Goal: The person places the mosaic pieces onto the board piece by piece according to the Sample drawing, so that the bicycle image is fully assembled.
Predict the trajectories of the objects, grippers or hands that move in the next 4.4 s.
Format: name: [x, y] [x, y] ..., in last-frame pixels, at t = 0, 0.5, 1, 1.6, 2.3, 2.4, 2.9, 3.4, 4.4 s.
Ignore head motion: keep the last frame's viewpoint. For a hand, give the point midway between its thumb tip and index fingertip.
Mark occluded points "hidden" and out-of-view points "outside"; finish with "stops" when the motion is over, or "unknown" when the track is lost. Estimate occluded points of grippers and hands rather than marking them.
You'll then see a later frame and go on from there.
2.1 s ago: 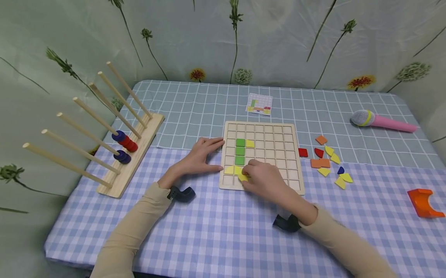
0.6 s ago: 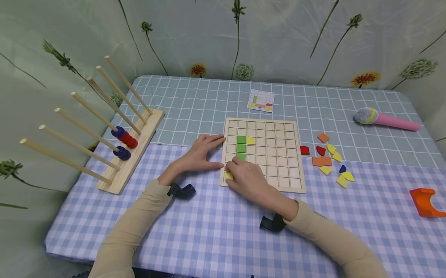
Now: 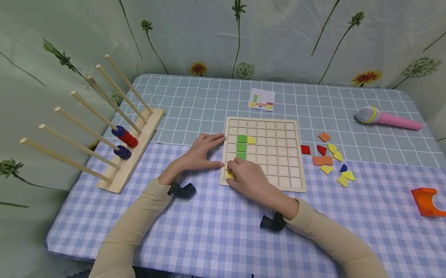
yellow quarter-circle tile: [338, 155] [338, 155] [338, 155] [338, 155] [338, 155] [338, 155] [338, 155] [339, 159] [325, 163]
right hand: [227, 177] [227, 168] [228, 170] [258, 165] [318, 159] [324, 160] [337, 160] [338, 163] [320, 166]

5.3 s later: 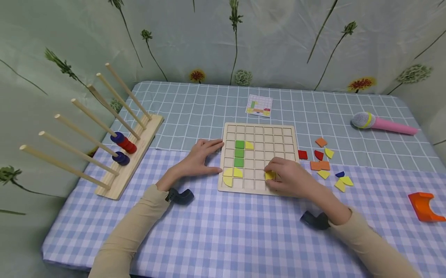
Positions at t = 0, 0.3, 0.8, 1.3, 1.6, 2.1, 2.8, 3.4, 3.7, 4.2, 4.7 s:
yellow quarter-circle tile: [270, 175] [256, 179] [240, 181] stops
right hand: [265, 178] [251, 182] [237, 184] [232, 185] [231, 184] [231, 183] [262, 173] [304, 169] [313, 169] stops

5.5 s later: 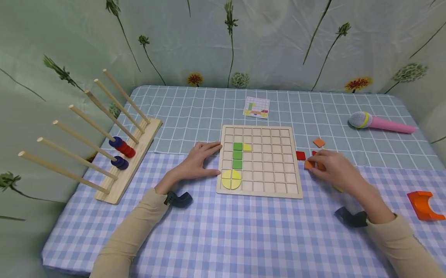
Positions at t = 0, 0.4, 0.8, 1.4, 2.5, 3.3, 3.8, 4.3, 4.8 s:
orange square tile: [308, 164] [298, 166] [285, 168] [261, 171] [248, 175] stops
right hand: [309, 167] [297, 168] [283, 170] [259, 175] [243, 177] [257, 174] [282, 174] [307, 167] [320, 169]

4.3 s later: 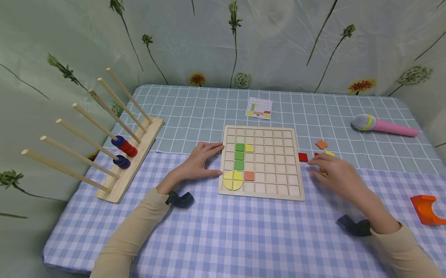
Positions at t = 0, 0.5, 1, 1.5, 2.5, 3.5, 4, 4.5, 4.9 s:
orange square tile: [325, 167] [325, 167] [324, 167] [324, 169] [298, 168] [266, 176] [261, 176] stops
right hand: [310, 169] [323, 172] [326, 171] [325, 174] [298, 170] [265, 179] [260, 179] [258, 179] [261, 176]

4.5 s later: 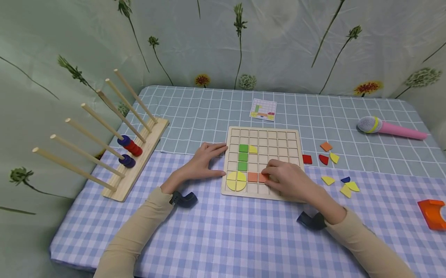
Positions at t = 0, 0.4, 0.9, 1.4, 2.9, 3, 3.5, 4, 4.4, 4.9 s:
orange square tile: [326, 146] [326, 146] [326, 146] [326, 146] [323, 147] [322, 147] [322, 151] [316, 158] [309, 165] [300, 171]
right hand: [261, 180] [264, 177] [284, 169] [313, 162] [326, 150] [325, 150] [325, 153] [318, 161] [311, 168] [301, 174]

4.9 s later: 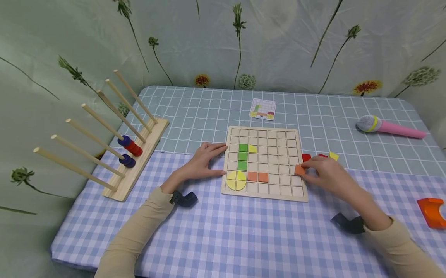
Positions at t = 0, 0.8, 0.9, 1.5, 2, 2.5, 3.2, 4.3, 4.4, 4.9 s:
orange square tile: [300, 171] [280, 177] [278, 178] [274, 178] stops
red quarter-circle tile: [323, 155] [323, 155] [323, 155] [323, 155] [323, 155] [323, 155] [328, 160] [330, 163] [328, 164] [323, 162]
right hand: [301, 173] [280, 178] [278, 179] [274, 180] [298, 169] [320, 163] [323, 163] [327, 166] [330, 166] [327, 163]

